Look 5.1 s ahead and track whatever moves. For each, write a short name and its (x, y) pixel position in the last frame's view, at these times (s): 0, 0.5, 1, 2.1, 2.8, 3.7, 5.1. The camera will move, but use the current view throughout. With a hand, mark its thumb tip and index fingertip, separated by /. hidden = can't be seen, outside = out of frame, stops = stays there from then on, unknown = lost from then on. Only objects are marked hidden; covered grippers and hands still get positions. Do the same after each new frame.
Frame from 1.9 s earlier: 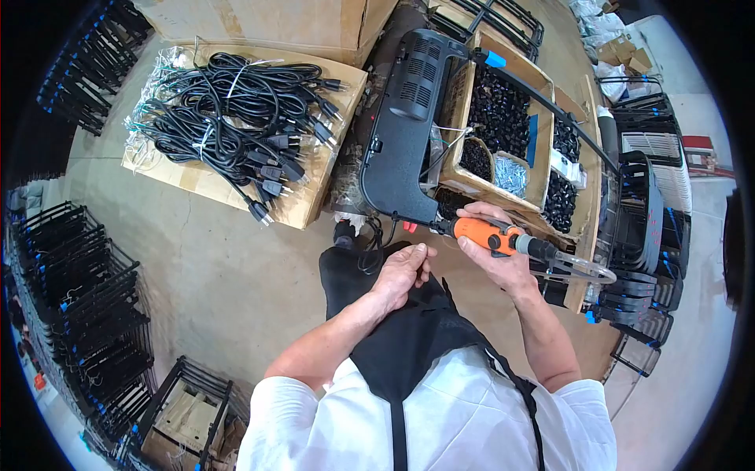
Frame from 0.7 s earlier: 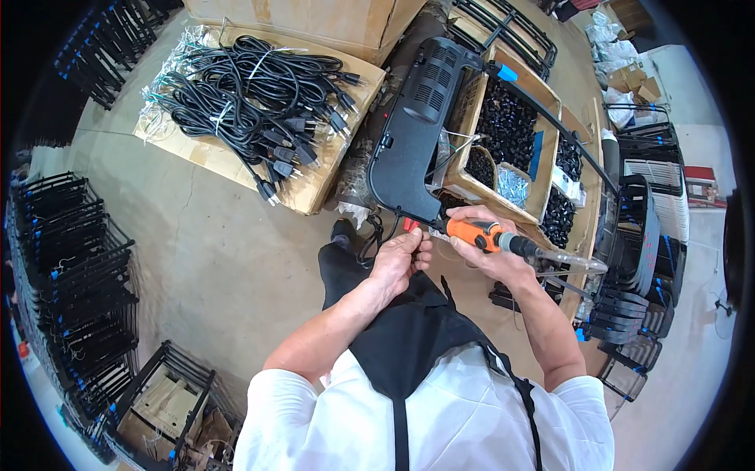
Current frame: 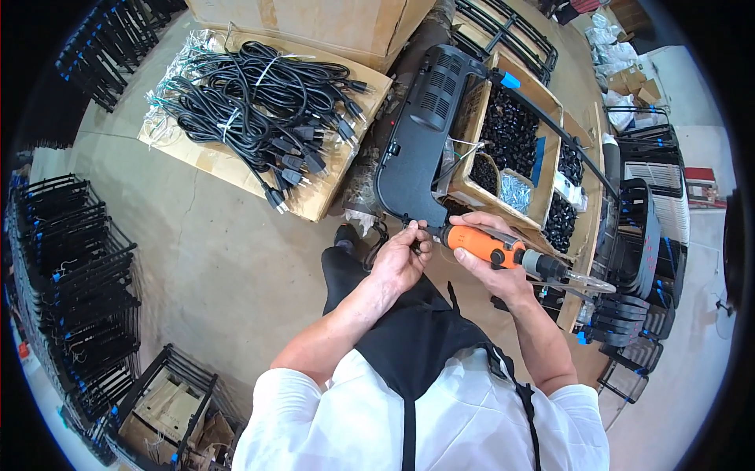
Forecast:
orange pneumatic screwdriver: (486, 246) (461, 228) (453, 224) (475, 196) (449, 178) (426, 168) (531, 53)
left hand: (411, 219)/(422, 224) (404, 221)/(418, 225) (409, 238)/(422, 243) (393, 183)/(401, 189) (407, 206)/(420, 214) (384, 199)/(397, 205) (492, 116)/(501, 122)
right hand: (460, 253)/(467, 219) (435, 237)/(435, 209) (430, 235)/(427, 208) (444, 204)/(457, 167) (418, 182)/(431, 150) (397, 176)/(404, 149) (515, 53)/(516, 45)

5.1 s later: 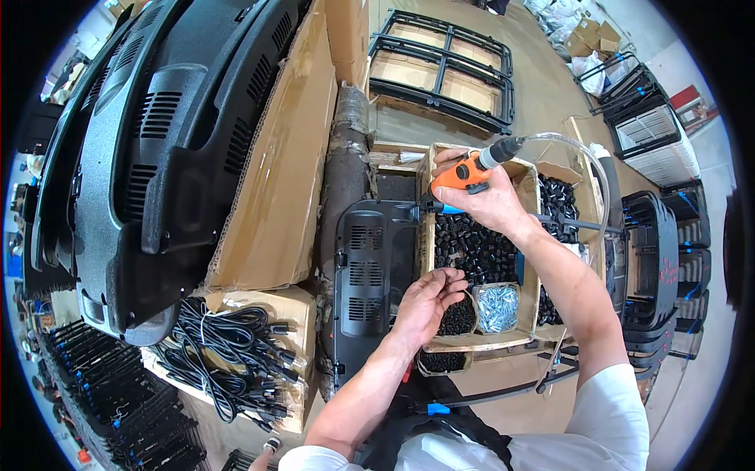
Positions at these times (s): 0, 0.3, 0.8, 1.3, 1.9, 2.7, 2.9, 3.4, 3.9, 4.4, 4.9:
orange pneumatic screwdriver: (464, 174) (457, 174) (452, 179) (457, 183) (453, 180) (410, 169) (409, 170) (418, 175) (409, 218) (380, 209) (362, 207)
left hand: (439, 270)/(453, 269) (437, 263)/(450, 262) (425, 247)/(438, 247) (408, 215)/(420, 218) (385, 203)/(399, 200) (406, 257)/(420, 251) (399, 261)/(412, 255) (375, 250)/(387, 249) (357, 237)/(367, 236) (369, 243)/(380, 238) (396, 325)/(405, 314)
right hand: (440, 193)/(441, 166) (435, 198)/(433, 173) (434, 204)/(430, 182) (433, 202)/(431, 170) (423, 204)/(420, 165) (388, 198)/(387, 176) (388, 198)/(387, 175) (391, 201)/(388, 166) (381, 248)/(374, 202) (355, 237)/(348, 200) (340, 238)/(339, 218)

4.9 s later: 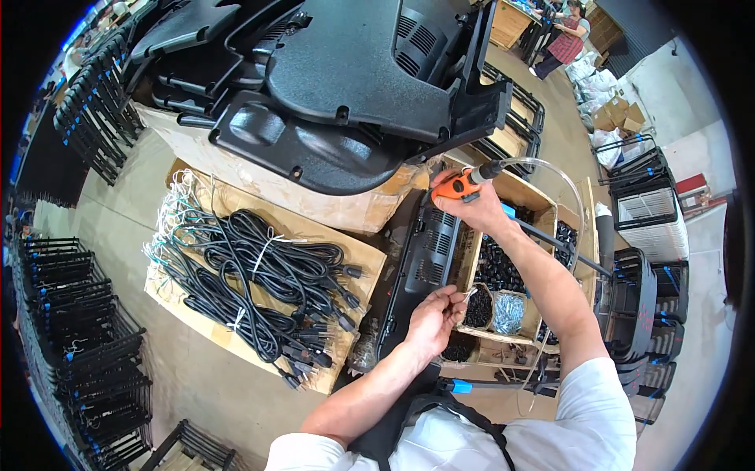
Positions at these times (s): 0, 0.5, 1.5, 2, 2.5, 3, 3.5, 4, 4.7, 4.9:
orange pneumatic screwdriver: (459, 185) (452, 172) (533, 332) (564, 371) (563, 400) (492, 365) (503, 355) stops
black frame with vented plastic cover: (422, 268) (422, 268) (422, 268) (422, 268) (422, 268) (428, 281) (460, 306) (418, 274) (197, 310) (260, 368)
left hand: (444, 296)/(453, 288) (427, 309)/(433, 305) (531, 361)/(511, 355) (452, 347)/(447, 333) (459, 354)/(442, 353) (474, 371)/(445, 375) (491, 389)/(478, 389) (448, 366)/(442, 363) (195, 404)/(196, 392) (170, 373)/(167, 365)
right hand: (438, 202)/(439, 188) (429, 192)/(434, 175) (526, 342)/(543, 323) (558, 371)/(559, 354) (557, 403)/(556, 386) (491, 364)/(488, 363) (526, 373)/(520, 372) (525, 214)/(527, 219) (529, 470)/(535, 448) (415, 458)/(411, 450)

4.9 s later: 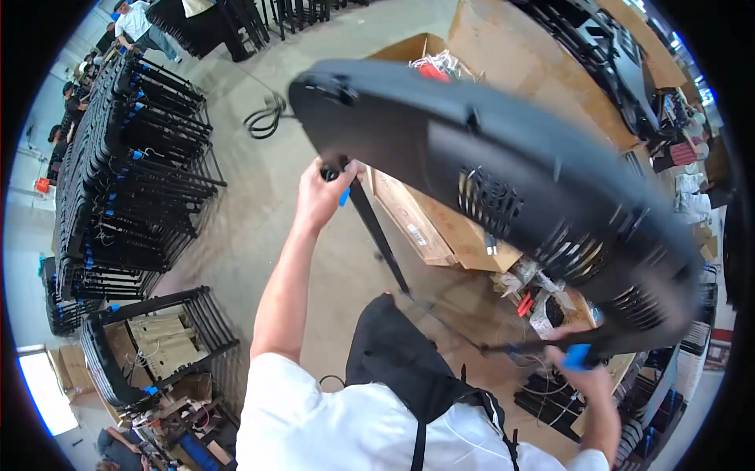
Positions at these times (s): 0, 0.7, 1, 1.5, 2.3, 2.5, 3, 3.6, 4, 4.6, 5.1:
black frame with vented plastic cover: (501, 194) (426, 192) (427, 186) (632, 446) (632, 446) (632, 446) (632, 446) (632, 446) (632, 446) hidden hidden
black tubular frame with blue clips: hidden hidden (654, 198) (654, 198) (566, 461) (562, 458) (535, 469) (623, 368) (595, 311) (578, 311) (608, 340)
left hand: (359, 164)/(354, 159) (353, 139)/(347, 120) (366, 164)/(344, 159) (394, 310)/(387, 314) (567, 403)/(566, 395) (572, 459)/(570, 451) outside (587, 318)/(583, 312) (530, 250)/(523, 249) (503, 228)/(494, 212) (604, 296)/(601, 289)
right hand: (557, 352)/(560, 340) (438, 283)/(446, 273) (464, 312)/(469, 304) (545, 454)/(538, 454) outside outside/(552, 470) (494, 455)/(494, 447) outside (614, 416)/(612, 418) (570, 391)/(567, 391) (568, 396)/(570, 395)

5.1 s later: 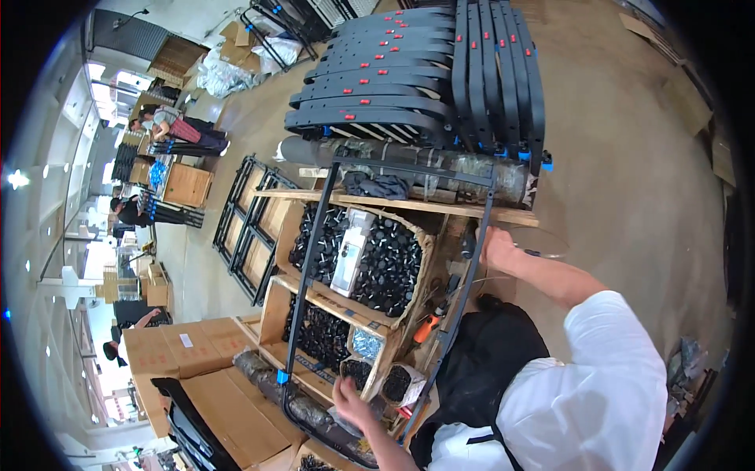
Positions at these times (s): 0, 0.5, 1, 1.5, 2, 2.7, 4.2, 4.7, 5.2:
black pneumatic drill: (472, 241) (533, 170) (505, 166) (499, 166) (501, 171) (345, 129) (305, 134) (266, 257) (265, 292)
left hand: (342, 384)/(341, 378) (492, 147)/(503, 140) (497, 147)/(502, 143) (493, 156)/(497, 148) (498, 153)/(506, 149) (329, 113)/(342, 107) (292, 121)/(300, 119) (249, 245)/(256, 238) (249, 280)/(256, 272)
right hand: (487, 251)/(486, 242) (543, 194)/(554, 195) (518, 183)/(529, 187) (514, 188)/(529, 194) (513, 194)/(520, 191) (363, 142)/(383, 141) (320, 144)/(319, 142) (282, 259)/(290, 251) (279, 292)/(288, 283)

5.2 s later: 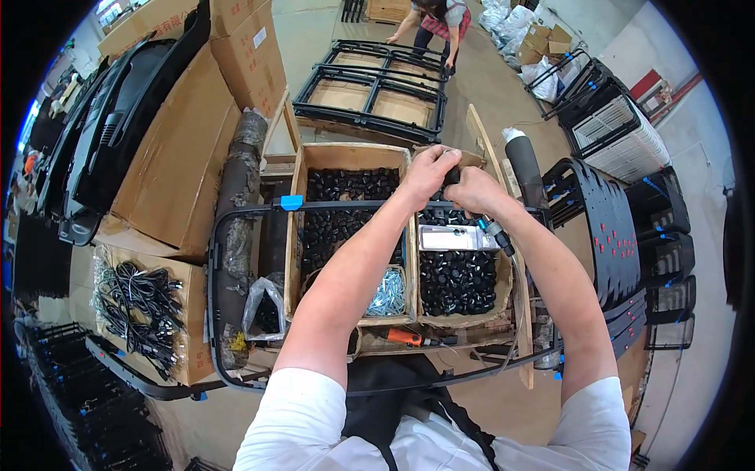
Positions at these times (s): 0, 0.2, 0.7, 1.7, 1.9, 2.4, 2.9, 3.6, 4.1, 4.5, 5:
black pneumatic drill: (452, 179) (456, 182) (448, 187) (488, 375) (474, 403) (457, 399) (451, 398) (470, 396) (332, 313) (296, 270) (298, 267)
left hand: (458, 153)/(461, 158) (459, 159)/(463, 161) (453, 168)/(456, 170) (498, 371)/(501, 365) (482, 400)/(486, 392) (467, 395)/(470, 386) (457, 391)/(463, 384) (481, 390)/(484, 387) (334, 293)/(334, 297) (294, 248)/(290, 259) (296, 244)/(287, 251)
right hand: (450, 194)/(461, 204) (456, 199)/(467, 206) (450, 209)/(457, 217) (486, 394)/(496, 395) (471, 421)/(481, 423) (458, 414)/(465, 409) (456, 413)/(457, 409) (465, 410)/(468, 393) (350, 346)/(343, 309) (304, 298)/(304, 261) (302, 292)/(308, 253)

